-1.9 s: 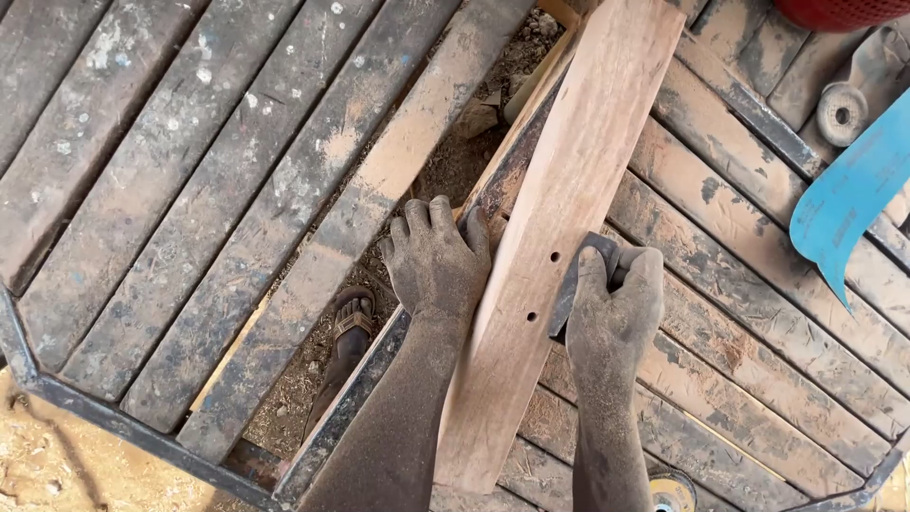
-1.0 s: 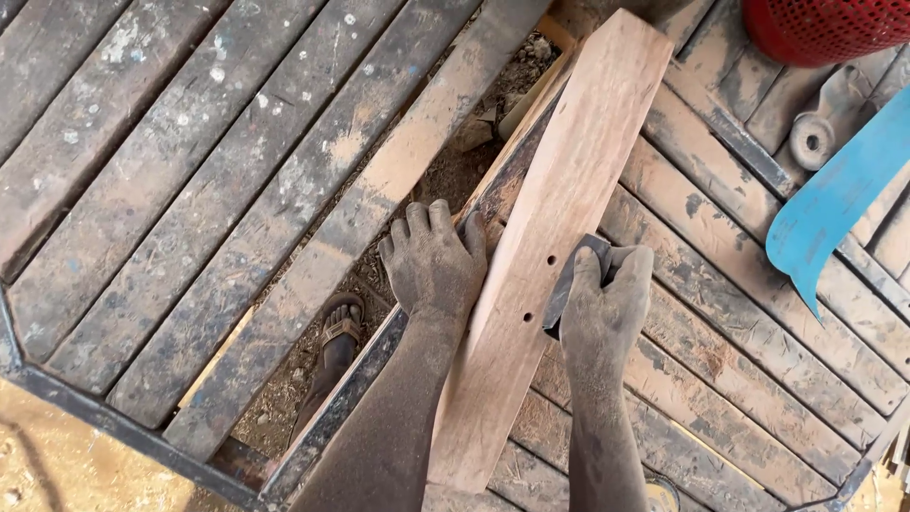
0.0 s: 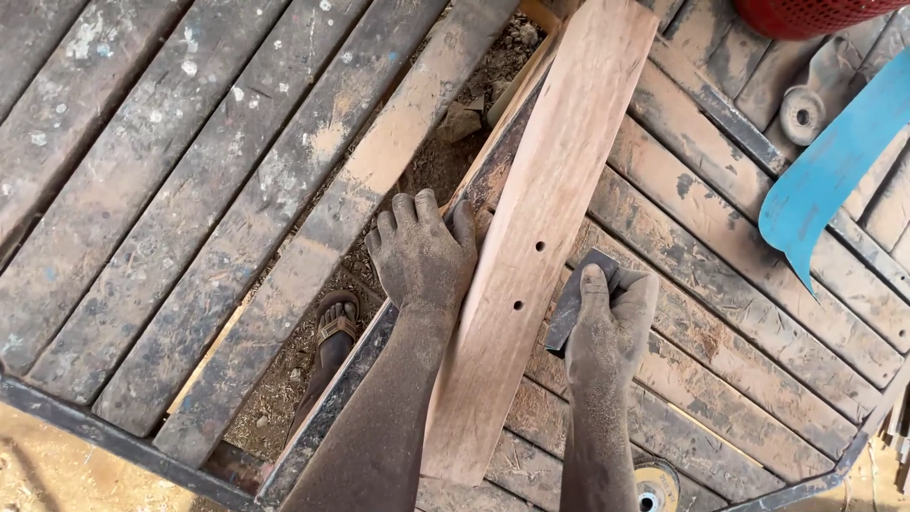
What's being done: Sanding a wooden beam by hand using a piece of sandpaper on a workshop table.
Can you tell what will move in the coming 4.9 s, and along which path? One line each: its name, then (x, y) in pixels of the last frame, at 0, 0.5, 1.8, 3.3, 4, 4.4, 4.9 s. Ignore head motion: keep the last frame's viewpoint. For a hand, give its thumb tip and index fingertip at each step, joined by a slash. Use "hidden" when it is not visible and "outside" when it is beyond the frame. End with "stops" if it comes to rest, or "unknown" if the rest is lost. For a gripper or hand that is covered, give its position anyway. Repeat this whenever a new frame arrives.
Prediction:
folded dark sandpaper piece: (583, 294) (558, 299) (566, 290) (541, 385) (509, 438) (483, 446) (498, 328)
left hand: (467, 210)/(429, 201) (465, 207)/(428, 196) (469, 208)/(429, 197) (461, 211)/(431, 217) (455, 223)/(436, 216) (455, 229)/(437, 229) (451, 219)/(438, 227)
right hand: (584, 266)/(591, 284) (571, 273)/(581, 287) (577, 260)/(583, 271) (538, 404)/(538, 373) (490, 463)/(512, 418) (455, 456)/(473, 429) (485, 357)/(497, 312)

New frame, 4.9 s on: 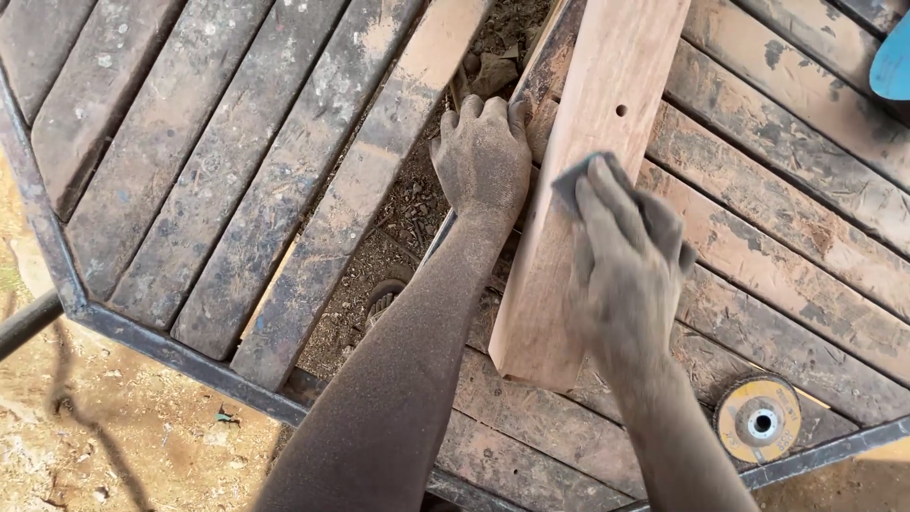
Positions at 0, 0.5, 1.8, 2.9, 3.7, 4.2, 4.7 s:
folded dark sandpaper piece: (589, 192) (577, 187) (614, 127) (587, 196) (697, 63) (697, 71) (706, 67)
left hand: (517, 102)/(501, 122) (512, 102)/(500, 116) (513, 95)/(502, 112) (517, 77)/(505, 95) (537, 92)/(507, 105) stops
right hand: (578, 224)/(585, 179) (560, 247)/(558, 181) (646, 169)/(616, 117) (642, 274)/(598, 176) outside/(727, 13) (675, 15)/(701, 62) (703, 11)/(722, 50)

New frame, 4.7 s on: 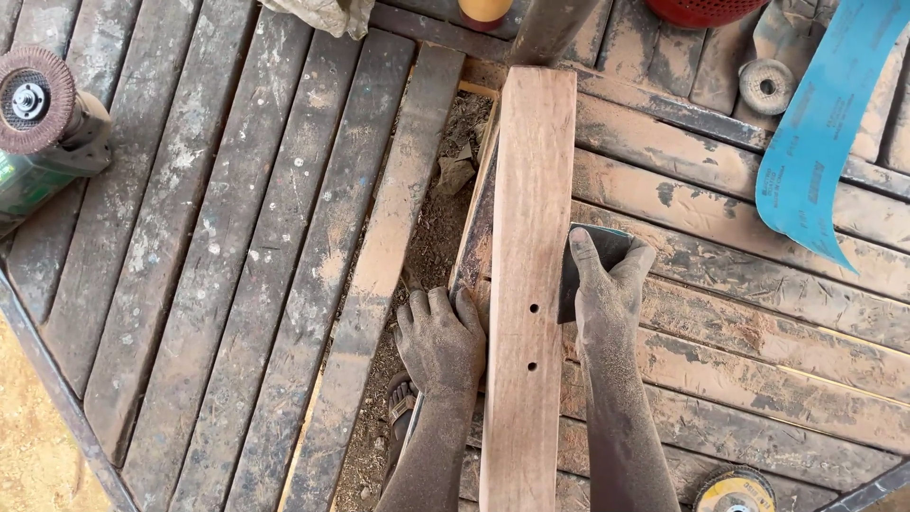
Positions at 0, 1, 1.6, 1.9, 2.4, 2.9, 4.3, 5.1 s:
folded dark sandpaper piece: (590, 260) (591, 231) (592, 149) (596, 141) (590, 159) (592, 151) (577, 160) (588, 137)
right hand: (575, 223)/(601, 241) (568, 198)/(601, 222) (565, 115)/(604, 140) (565, 106)/(606, 129) (568, 119)/(606, 150) (568, 110)/(610, 139) (547, 115)/(591, 142) (564, 110)/(614, 124)

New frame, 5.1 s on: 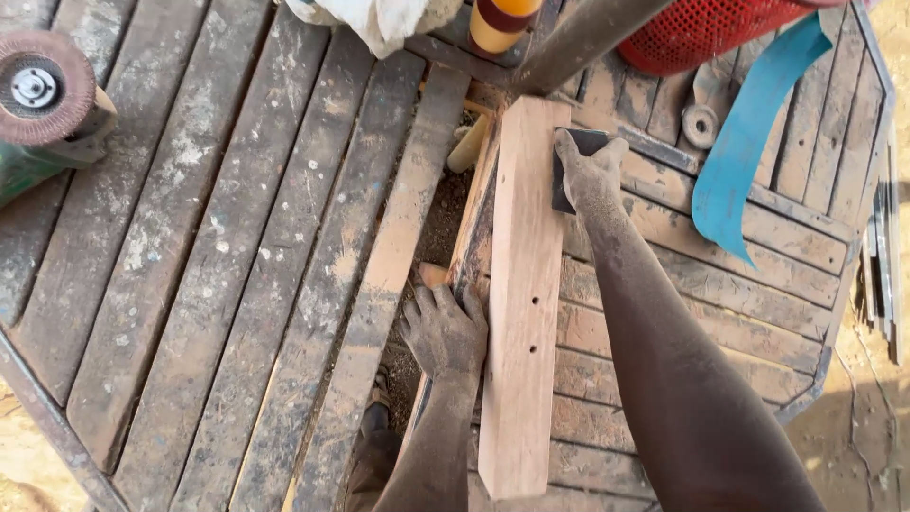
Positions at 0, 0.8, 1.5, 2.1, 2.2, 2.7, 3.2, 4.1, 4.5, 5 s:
pale wooden beam with drilled holes: (525, 287) (519, 278) (503, 284) (505, 283) (509, 288) (515, 252) (528, 298) (526, 276) stops
folded dark sandpaper piece: (577, 161) outside outside (556, 509) outside (555, 463) (547, 498) (541, 494) (535, 470) (537, 466)
left hand: (472, 286)/(443, 296) (541, 351)/(462, 311) (514, 403)/(481, 364) (544, 408)/(493, 373) (544, 419)/(493, 377) (559, 377)/(498, 335) outside outside/(541, 506) outside/(534, 507) outside/(527, 507)
right hand: (561, 138)/(598, 152) outside outside outside/(567, 470) outside/(564, 474) (550, 469)/(570, 424) (551, 497)/(557, 461) outside/(535, 502) outside/(534, 510) outside/(527, 470)

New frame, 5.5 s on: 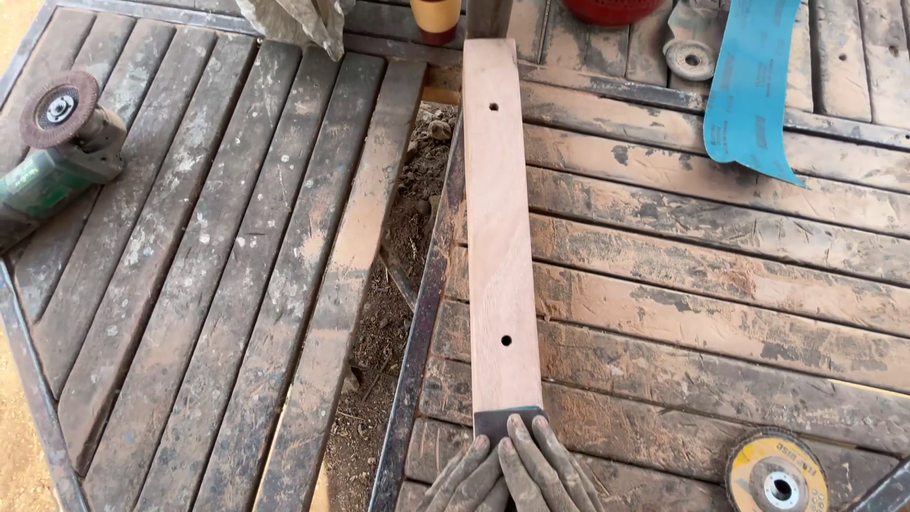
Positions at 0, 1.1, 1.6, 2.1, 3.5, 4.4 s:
folded dark sandpaper piece: (508, 432) (484, 71) (475, 68) (487, 312) (506, 154) (511, 200)
left hand: (514, 493)/(518, 459) (497, 114)/(497, 81) (469, 106)/(474, 75) (498, 396)/(492, 348) (529, 207)/(517, 189) (531, 258)/(520, 222)
right hand: (515, 478)/(501, 444) (502, 143)/(486, 62) (476, 133)/(464, 64) (503, 405)/(480, 314) (531, 214)/(502, 150) (529, 256)/(507, 193)

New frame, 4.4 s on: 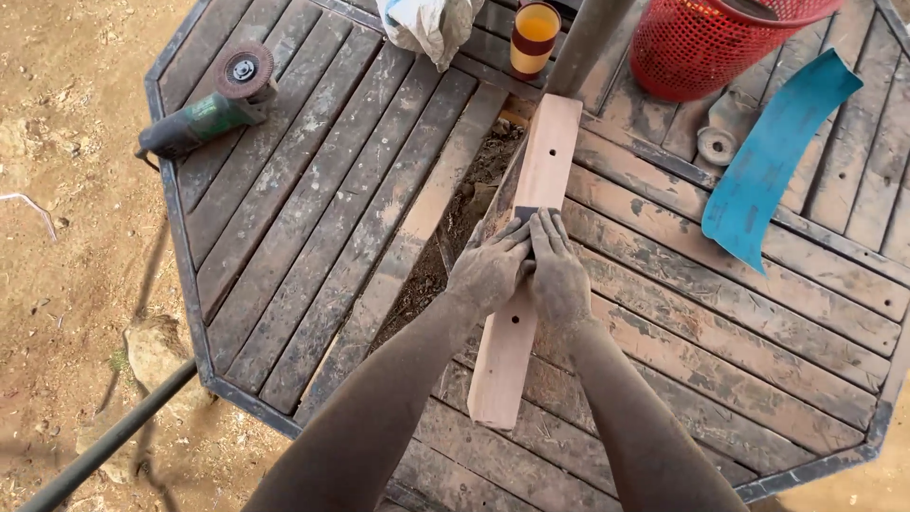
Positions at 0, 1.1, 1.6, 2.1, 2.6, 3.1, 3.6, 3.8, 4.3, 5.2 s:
folded dark sandpaper piece: (535, 223) (500, 314) (513, 308) (549, 283) (581, 118) (574, 152) (573, 144) (572, 140) (584, 147) (579, 139)
left hand: (536, 268)/(536, 240) (470, 298)/(477, 298) (475, 291)/(476, 267) (472, 254)/(447, 241) (476, 252)/(456, 248) stops
right hand: (536, 264)/(533, 218) (501, 324)/(501, 344) (486, 315)/(515, 288) (534, 268)/(565, 265) (572, 97)/(582, 101) (573, 123)/(583, 129) (572, 115)/(585, 121) (570, 110)/(582, 118) (581, 117)/(584, 131) (576, 115)/(585, 118)

